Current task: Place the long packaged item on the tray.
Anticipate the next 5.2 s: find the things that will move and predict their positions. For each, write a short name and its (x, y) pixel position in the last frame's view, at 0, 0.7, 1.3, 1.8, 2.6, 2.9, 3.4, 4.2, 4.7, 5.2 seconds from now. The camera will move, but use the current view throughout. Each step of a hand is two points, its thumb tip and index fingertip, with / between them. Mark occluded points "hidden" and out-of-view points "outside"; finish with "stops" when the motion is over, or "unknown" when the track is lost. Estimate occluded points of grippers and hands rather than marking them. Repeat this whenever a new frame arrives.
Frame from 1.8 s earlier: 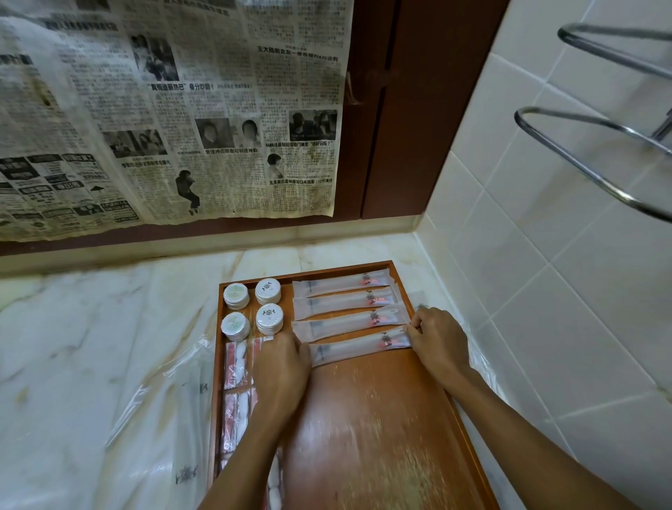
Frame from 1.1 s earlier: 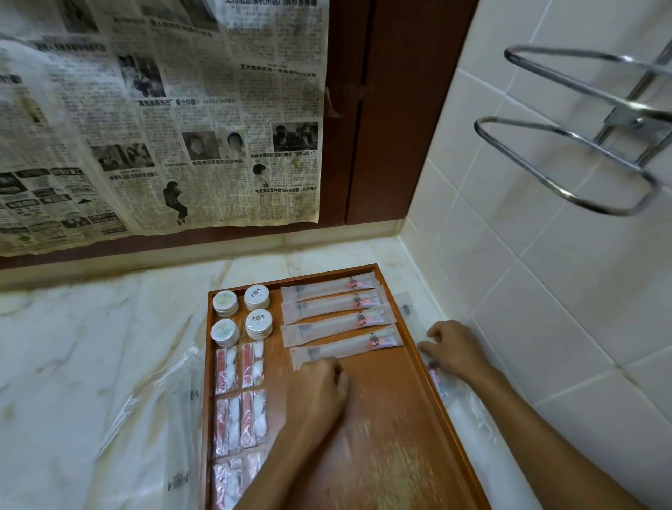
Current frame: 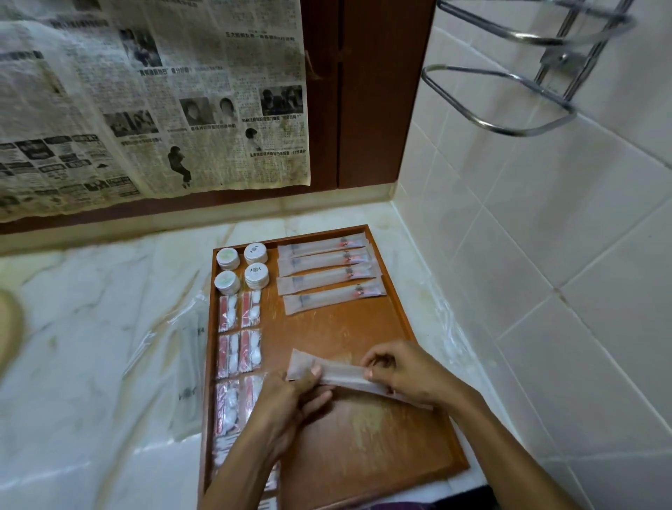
frosted toothbrush package with red toothpaste: (352, 378) (333, 366) (337, 352) (339, 361) (334, 361) (335, 360) (334, 360) (334, 354) (337, 352) (341, 324)
left hand: (322, 370)/(321, 371) (295, 366)/(293, 363) (294, 364)/(296, 363) (295, 370)/(299, 369) (271, 362)/(293, 365) (275, 361)/(294, 365) (274, 363)/(291, 366) (284, 361)/(289, 360) (283, 356)/(293, 360) (286, 325)/(286, 339)
right hand: (365, 372)/(358, 368) (384, 360)/(377, 357) (380, 344)/(374, 342) (355, 358)/(353, 358) (374, 338)/(365, 351) (386, 332)/(371, 350) (381, 334)/(373, 347) (386, 333)/(379, 336) (389, 328)/(380, 336) (392, 300)/(390, 309)

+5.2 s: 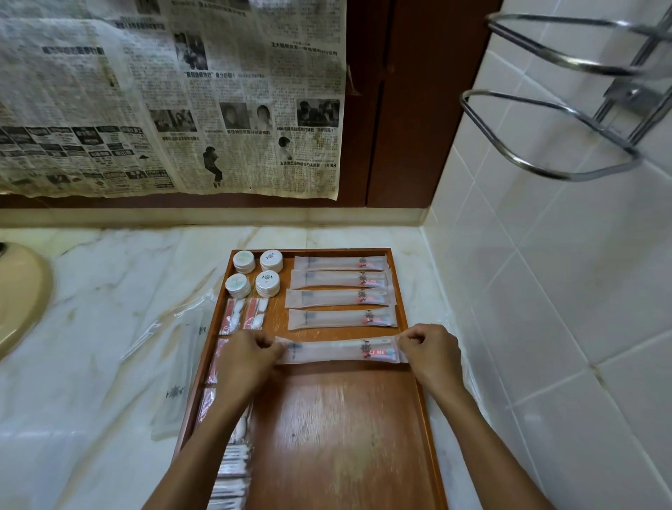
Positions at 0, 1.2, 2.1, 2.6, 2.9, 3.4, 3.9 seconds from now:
left hand: (285, 339)/(281, 355) (285, 329)/(285, 336) (319, 339)/(317, 348) (349, 372)/(350, 377) (349, 375)/(350, 378) (350, 377)/(349, 381) (350, 379)/(349, 385)
right hand: (402, 334)/(398, 343) (395, 329)/(403, 329) (449, 394)/(463, 370) (467, 398)/(456, 376) (432, 424)/(454, 395) (438, 398)/(435, 398) (433, 391)/(434, 389)

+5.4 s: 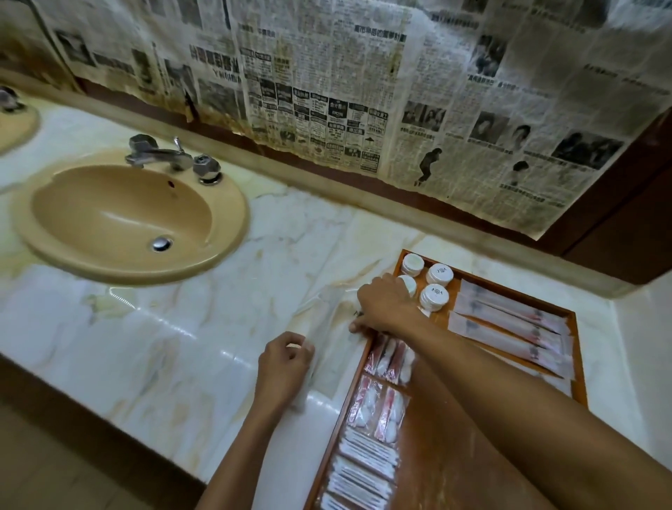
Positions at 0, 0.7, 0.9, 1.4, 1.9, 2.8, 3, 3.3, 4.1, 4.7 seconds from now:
white comb in frosted package: (341, 347) (341, 347) (346, 335) (343, 330) (392, 307) (553, 485) (530, 486) (498, 450) (485, 418) (478, 415)
white comb in frosted package: (314, 342) (311, 339) (316, 339) (310, 332) (367, 403) outside stops
left hand: (309, 343)/(309, 346) (339, 368)/(324, 353) (328, 364)/(322, 373) (315, 362)/(312, 366) (385, 360)/(374, 359) (493, 465)/(498, 454) (487, 437)/(481, 421) (442, 404)/(444, 409) (474, 403)/(471, 403) (465, 395)/(470, 404)
right hand: (348, 325)/(367, 304) (352, 322)/(365, 306) (375, 301)/(362, 296) (385, 288)/(372, 279) (387, 312)/(384, 306) (568, 497)/(563, 482) (545, 492)/(539, 477) (555, 490)/(557, 471) (545, 485)/(548, 473) (524, 483)/(522, 474)

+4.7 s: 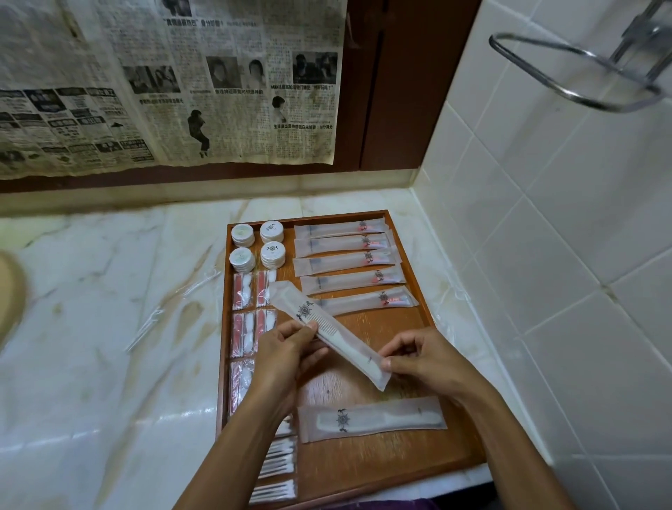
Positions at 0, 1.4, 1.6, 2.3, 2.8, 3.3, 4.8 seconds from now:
white comb in frosted package: (333, 333) (369, 339) (370, 338) (364, 332) stops
white comb in frosted package: (373, 419) (373, 419) (373, 419) (373, 419) (373, 419) (373, 419) (373, 384)
left hand: (315, 325)/(321, 330) (323, 337)/(324, 339) (321, 333)/(319, 333) (327, 336)/(322, 341) (328, 339)/(319, 340) (329, 381)/(331, 372) (313, 379)/(309, 380)
right hand: (379, 363)/(376, 357) (420, 316)/(417, 317) (413, 312)/(417, 304) (406, 329)/(408, 322) (408, 325)/(409, 319) (401, 382)/(392, 370) (439, 379)/(429, 372)

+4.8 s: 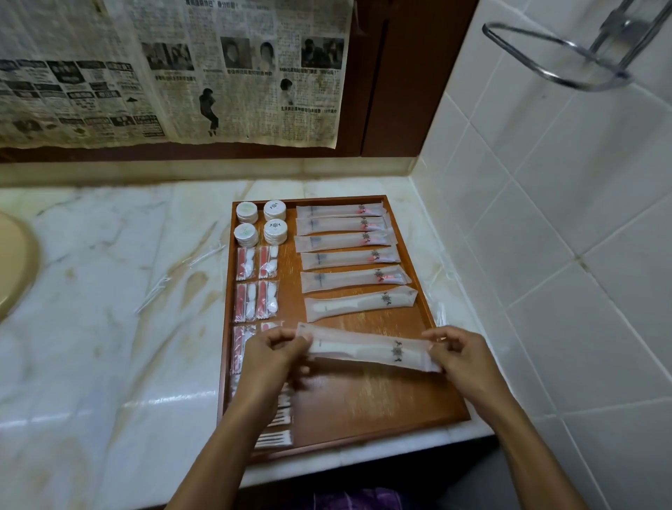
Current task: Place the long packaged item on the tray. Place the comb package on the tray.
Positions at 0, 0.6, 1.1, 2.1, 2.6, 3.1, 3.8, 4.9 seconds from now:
white comb in frosted package: (368, 348) (363, 342) (363, 334) (358, 332) (363, 332) stops
wrapped white floss pick: (153, 294) (153, 294) (153, 294) (153, 294) hidden hidden (252, 298) (352, 370)
wrapped white floss pick: (206, 256) (206, 256) (206, 256) (206, 256) (206, 256) (238, 269) (294, 293) (442, 366)
left hand: (312, 339)/(308, 342) (329, 347)/(312, 354) (332, 339)/(314, 354) (315, 325)/(309, 321) (169, 292)/(166, 280) (141, 307)/(152, 315) (229, 302)/(236, 291) (343, 360)/(336, 369)
right hand: (428, 345)/(419, 338) (414, 335)/(413, 326) (408, 327)/(412, 313) (394, 312)/(401, 291) (249, 244)/(239, 240) (215, 244)/(204, 254) (298, 289)/(291, 263) (449, 360)/(445, 355)

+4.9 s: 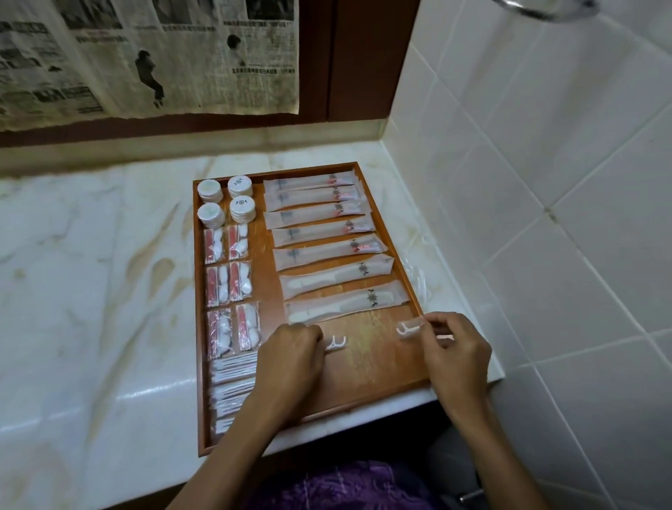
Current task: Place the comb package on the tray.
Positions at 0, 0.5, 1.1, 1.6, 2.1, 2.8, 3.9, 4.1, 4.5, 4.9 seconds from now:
wrapped white floss pick: (420, 330) (389, 343) (383, 326) stops
wrapped white floss pick: hidden hidden hidden hidden hidden hidden (273, 274) (319, 285) (329, 306) (357, 308)
wrapped white floss pick: (418, 286) (418, 286) (418, 286) (418, 286) (418, 286) (418, 286) (418, 286) (418, 286) (431, 276) (423, 294)
left hand: (322, 334)/(316, 344) (317, 344)/(318, 352) (319, 348)/(321, 351) (318, 344)/(322, 347) (325, 341)/(326, 344) (175, 279)/(175, 282) (268, 276)/(276, 272) (321, 283)/(316, 294) (335, 305)/(337, 314) (358, 316)/(356, 320)
right hand: (426, 324)/(422, 320) (409, 358)/(399, 345) (396, 355)/(389, 341) (397, 353)/(389, 336) (392, 350)/(389, 332) (378, 349)/(373, 332) (423, 311)/(416, 299) (428, 290)/(431, 281) (427, 269)/(424, 277) (424, 286)/(430, 269)

